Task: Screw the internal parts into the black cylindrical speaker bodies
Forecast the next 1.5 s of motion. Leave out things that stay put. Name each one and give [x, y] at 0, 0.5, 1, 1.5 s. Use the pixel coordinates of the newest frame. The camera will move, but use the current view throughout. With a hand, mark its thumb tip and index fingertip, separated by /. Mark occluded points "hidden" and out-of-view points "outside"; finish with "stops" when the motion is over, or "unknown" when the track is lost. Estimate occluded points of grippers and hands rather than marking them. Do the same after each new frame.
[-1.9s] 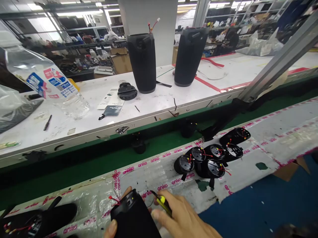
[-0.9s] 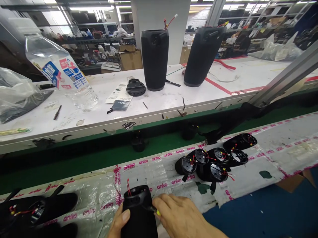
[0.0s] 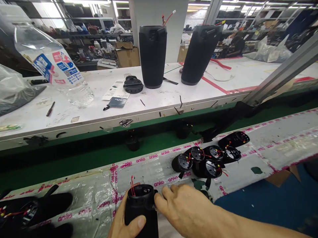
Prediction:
yellow and black screwdriver: [158, 202] [164, 191] [157, 205] hidden
left hand: [144, 210]/[140, 185] [134, 203]/[137, 188] [139, 205]/[138, 184] [144, 208]/[140, 184]
right hand: [170, 206]/[162, 204] [161, 194]/[159, 191] [156, 208]/[157, 205] [170, 207]/[162, 207]

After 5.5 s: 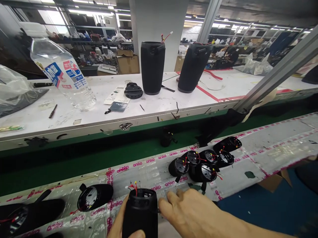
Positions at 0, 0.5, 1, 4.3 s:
yellow and black screwdriver: hidden [168, 203] hidden [202, 183]
right hand: [172, 214]/[166, 213] [161, 206]/[160, 203] [169, 209]/[166, 209] [171, 201]/[168, 201]

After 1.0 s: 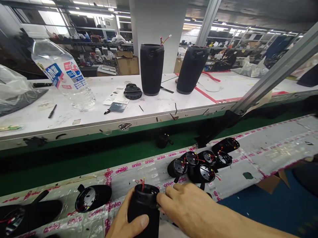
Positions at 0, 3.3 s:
right hand: [168, 209]/[164, 209] [169, 201]/[166, 202]

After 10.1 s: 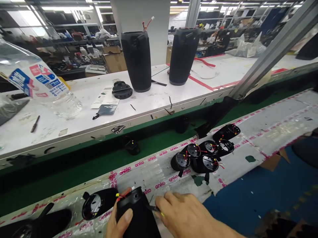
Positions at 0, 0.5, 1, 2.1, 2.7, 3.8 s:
black cylindrical speaker body: hidden [138, 219] [140, 217] [143, 216] stops
yellow and black screwdriver: [160, 212] [197, 193] hidden hidden hidden hidden
right hand: [157, 216]/[161, 215] [168, 209]/[159, 208] [166, 209]/[160, 210] [176, 205]/[163, 208] [175, 209]/[164, 209] [170, 204]/[167, 211]

